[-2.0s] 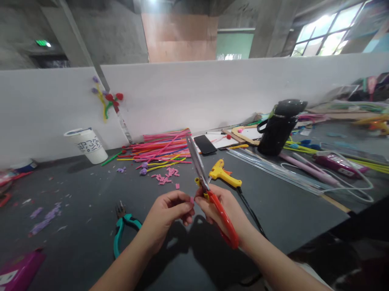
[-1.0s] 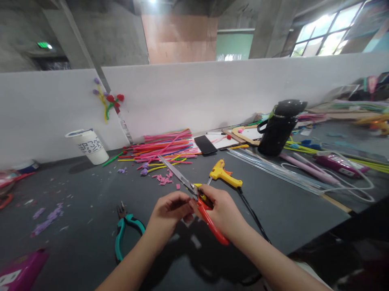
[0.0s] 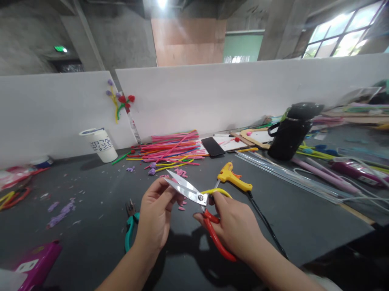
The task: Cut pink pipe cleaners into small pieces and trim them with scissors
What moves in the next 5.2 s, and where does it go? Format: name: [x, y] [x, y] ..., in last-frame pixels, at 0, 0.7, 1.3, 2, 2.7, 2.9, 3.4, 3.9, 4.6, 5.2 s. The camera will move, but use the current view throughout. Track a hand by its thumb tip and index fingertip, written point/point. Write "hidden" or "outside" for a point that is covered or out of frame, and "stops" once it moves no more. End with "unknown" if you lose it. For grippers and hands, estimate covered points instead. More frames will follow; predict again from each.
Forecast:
scissors with red and yellow handles: [201, 198] [200, 198] [199, 198] [216, 191] [212, 193] [214, 189] [202, 198] [201, 198] [201, 198] [221, 186]
short pink pipe cleaner piece: [170, 179] [169, 179] [169, 179] [189, 190] [206, 207] [204, 204] [176, 180] [175, 181] [174, 180] [202, 202]
left hand: [176, 185]/[176, 184] [176, 185]/[175, 183] [174, 185]/[175, 183] [190, 191]/[191, 194] [208, 212]/[205, 210] [204, 209]/[203, 208] [179, 186]/[180, 183] [179, 186]/[179, 183] [180, 185]/[178, 181] [205, 206]/[205, 210]
right hand: [198, 214]/[211, 207] [197, 213]/[211, 209] [198, 212]/[212, 210] [209, 201]/[216, 206] [212, 209]/[212, 210] [209, 205]/[212, 208] [197, 217]/[209, 209] [197, 215]/[208, 209] [198, 213]/[211, 211] [210, 200]/[212, 203]

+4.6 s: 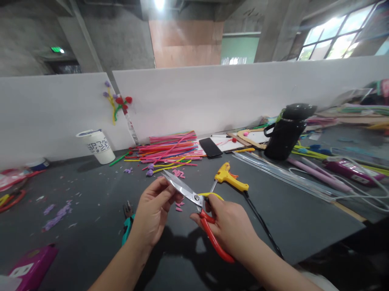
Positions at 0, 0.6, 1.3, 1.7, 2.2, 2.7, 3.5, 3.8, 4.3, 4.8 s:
scissors with red and yellow handles: [198, 199] [217, 187] [208, 192] [199, 198] [198, 200] [197, 200] [197, 197] [201, 196] [198, 200] [198, 200]
short pink pipe cleaner piece: [170, 181] [198, 202] [200, 207] [178, 187] [171, 184] [170, 184] [172, 185] [176, 186] [170, 184] [170, 184]
left hand: [176, 186]/[175, 182] [201, 206]/[201, 210] [202, 209]/[201, 209] [183, 190]/[183, 191] [177, 190]/[177, 188] [177, 191]/[177, 188] [175, 189]/[176, 186] [179, 190]/[178, 192] stops
right hand: [195, 214]/[207, 212] [206, 200]/[208, 204] [204, 208]/[207, 210] [194, 217]/[206, 207] [194, 216]/[205, 209] [193, 216]/[206, 211] [197, 210]/[211, 212] [197, 213]/[210, 207] [196, 216]/[208, 211] [195, 218]/[208, 212]

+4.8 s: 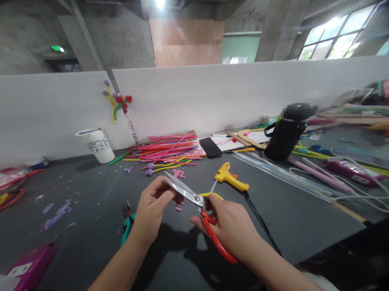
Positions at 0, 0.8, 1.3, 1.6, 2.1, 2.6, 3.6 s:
scissors with red and yellow handles: [198, 200] [214, 186] [209, 190] [200, 195] stops
short pink pipe cleaner piece: [170, 184] [202, 208] [202, 208] [181, 187] [170, 183] stops
left hand: [177, 191]/[178, 191] [204, 209]/[203, 215] [203, 210]/[202, 212] [183, 189]/[182, 191] [176, 187]/[176, 185] [175, 187]/[177, 185] [176, 187]/[176, 188]
right hand: [195, 218]/[208, 212] [205, 201]/[207, 207] [204, 206]/[207, 209] [196, 216]/[207, 206] [195, 217]/[207, 209] [195, 217]/[207, 210] [199, 216]/[210, 209]

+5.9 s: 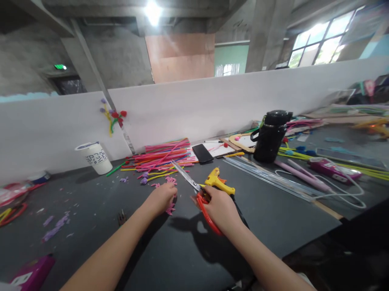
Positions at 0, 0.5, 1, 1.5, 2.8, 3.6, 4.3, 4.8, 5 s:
scissors with red and yellow handles: [198, 188] [199, 188] [191, 196] [193, 197] [184, 202] [184, 206] [183, 206] [187, 203] [184, 207]
short pink pipe cleaner piece: hidden [161, 186] [181, 210] [184, 210] [160, 193] [154, 193] [153, 192] [155, 191] [152, 192]
left hand: [173, 195]/[177, 200] [162, 184]/[165, 185] [181, 209]/[181, 208] [183, 213]/[181, 213] [162, 197]/[163, 197] [159, 196]/[160, 195] [159, 196]/[161, 195] [157, 194]/[159, 194] [156, 196]/[157, 196]
right hand: [194, 197]/[201, 200] [197, 197]/[201, 200] [181, 209]/[183, 213] [189, 209]/[188, 211] [185, 217]/[188, 209] [181, 221]/[196, 215] [180, 221]/[195, 216] [182, 219]/[196, 216] [181, 224]/[194, 216]

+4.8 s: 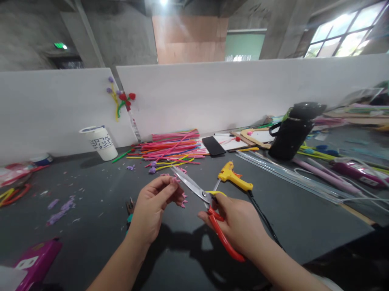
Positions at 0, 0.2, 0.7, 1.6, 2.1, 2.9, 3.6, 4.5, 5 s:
scissors with red and yellow handles: [205, 196] [202, 200] [202, 200] [201, 200] [216, 191] [211, 193] [202, 198] stops
short pink pipe cleaner piece: [174, 181] [171, 182] [170, 182] [171, 181] [183, 186] [204, 207] [175, 182] stops
left hand: [176, 184]/[178, 185] [176, 187]/[177, 186] [176, 186]/[175, 184] [174, 184]/[177, 184] [186, 189]/[187, 192] [206, 210]/[205, 209] [180, 187]/[181, 187] stops
right hand: [201, 212]/[215, 211] [200, 219]/[212, 210] [199, 218]/[215, 212] [198, 217]/[215, 215] [207, 202]/[217, 211] [209, 209]/[208, 209] [199, 216]/[211, 209] [198, 215]/[213, 212] [201, 213]/[216, 211]

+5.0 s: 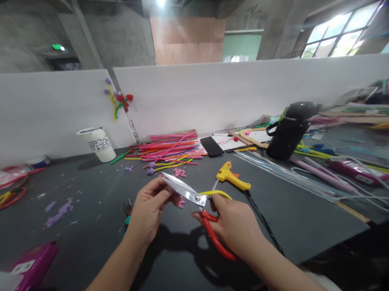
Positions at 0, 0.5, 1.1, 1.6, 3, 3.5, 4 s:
scissors with red and yellow handles: [199, 199] [199, 199] [206, 194] [212, 186] [198, 198] stops
short pink pipe cleaner piece: [169, 183] [169, 182] [177, 185] [200, 209] [169, 184] stops
left hand: [175, 188]/[176, 186] [175, 187]/[176, 186] [181, 189]/[181, 190] [202, 212]/[204, 217] [173, 186]/[174, 184] stops
right hand: [198, 213]/[214, 212] [195, 214]/[211, 211] [200, 206]/[213, 213] [202, 204]/[203, 208] [197, 215]/[209, 208] [198, 215]/[212, 211] [197, 214]/[212, 210]

